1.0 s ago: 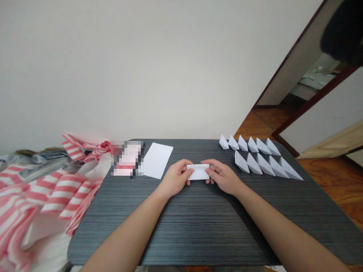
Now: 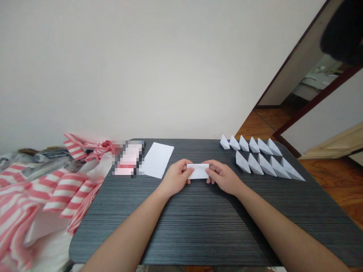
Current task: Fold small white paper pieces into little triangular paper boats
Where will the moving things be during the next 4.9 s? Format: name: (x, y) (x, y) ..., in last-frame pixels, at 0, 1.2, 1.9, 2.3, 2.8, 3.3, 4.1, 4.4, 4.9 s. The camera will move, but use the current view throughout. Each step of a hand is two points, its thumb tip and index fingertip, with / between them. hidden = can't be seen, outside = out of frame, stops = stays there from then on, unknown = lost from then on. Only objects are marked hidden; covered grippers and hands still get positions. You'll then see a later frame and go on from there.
small folded white paper: (198, 171) (197, 170) (198, 169) (200, 174) (200, 179) (199, 184) (200, 176) (198, 170) (196, 165)
left hand: (195, 169)/(194, 168) (194, 168)/(194, 167) (195, 168)/(194, 168) (197, 173)/(196, 173) (198, 172)/(199, 179) (200, 174)/(201, 180) (194, 167)/(194, 173) (192, 164)/(194, 169) (194, 166)/(193, 172)
right hand: (207, 171)/(202, 165) (206, 173)/(202, 166) (207, 171)/(204, 169) (208, 169)/(207, 175) (207, 172)/(206, 178) (204, 174)/(204, 181) (208, 168)/(209, 176) (208, 169)/(209, 177) (207, 171)/(210, 181)

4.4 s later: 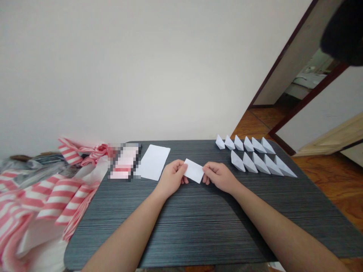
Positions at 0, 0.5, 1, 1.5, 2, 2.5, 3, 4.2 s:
right hand: (204, 169)/(205, 177) (202, 171)/(206, 181) (202, 173)/(199, 168) (203, 171)/(201, 165) (201, 175)/(203, 174) stops

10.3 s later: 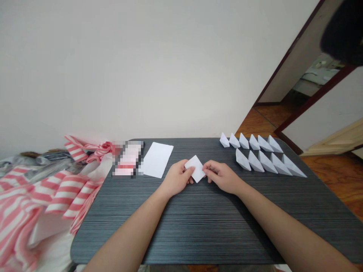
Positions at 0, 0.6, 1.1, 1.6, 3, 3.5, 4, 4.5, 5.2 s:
small folded white paper: (196, 168) (196, 168) (196, 169) (196, 171) (197, 177) (196, 174) stops
left hand: (195, 168)/(195, 171) (195, 167)/(195, 171) (194, 168)/(195, 171) (195, 167)/(196, 167) (193, 165)/(194, 172) (195, 169)/(195, 167) (199, 174)/(199, 169) (195, 170)/(196, 169) (196, 169)/(196, 170)

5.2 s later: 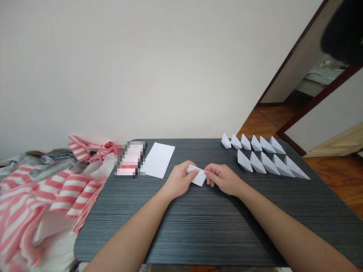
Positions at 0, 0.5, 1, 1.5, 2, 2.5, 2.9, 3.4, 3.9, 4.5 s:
small folded white paper: (198, 175) (198, 177) (199, 177) (199, 173) (200, 170) (197, 169) (202, 165) (200, 172) stops
left hand: (198, 170)/(198, 171) (199, 171)/(199, 172) (201, 176)/(200, 171) (198, 173)/(198, 171) (198, 169)/(198, 167) (195, 166)/(193, 157) (199, 170)/(200, 166) (199, 172)/(199, 175) (197, 167)/(199, 168) (198, 169)/(199, 169)
right hand: (206, 173)/(206, 178) (206, 175)/(206, 180) (205, 175)/(206, 180) (207, 172)/(208, 177) (209, 171)/(210, 176) (211, 172)/(204, 167) (212, 167)/(211, 171) (209, 171)/(203, 168) (212, 172)/(201, 169) (210, 170)/(203, 166)

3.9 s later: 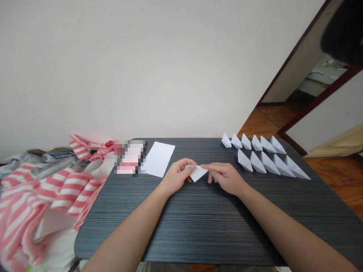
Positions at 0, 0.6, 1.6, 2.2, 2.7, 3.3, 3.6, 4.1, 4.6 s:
left hand: (196, 166)/(199, 167) (197, 168)/(198, 168) (197, 169)/(199, 172) (199, 172)/(200, 176) (197, 169)/(198, 174) (200, 173)/(201, 177) (196, 168)/(196, 173) (192, 163)/(193, 168) (197, 168)/(198, 171)
right hand: (211, 171)/(200, 168) (209, 169)/(202, 166) (207, 171)/(203, 175) (206, 174)/(204, 180) (206, 172)/(207, 179) (204, 176)/(205, 182) (206, 172)/(206, 179) (211, 164)/(207, 171) (209, 170)/(211, 177)

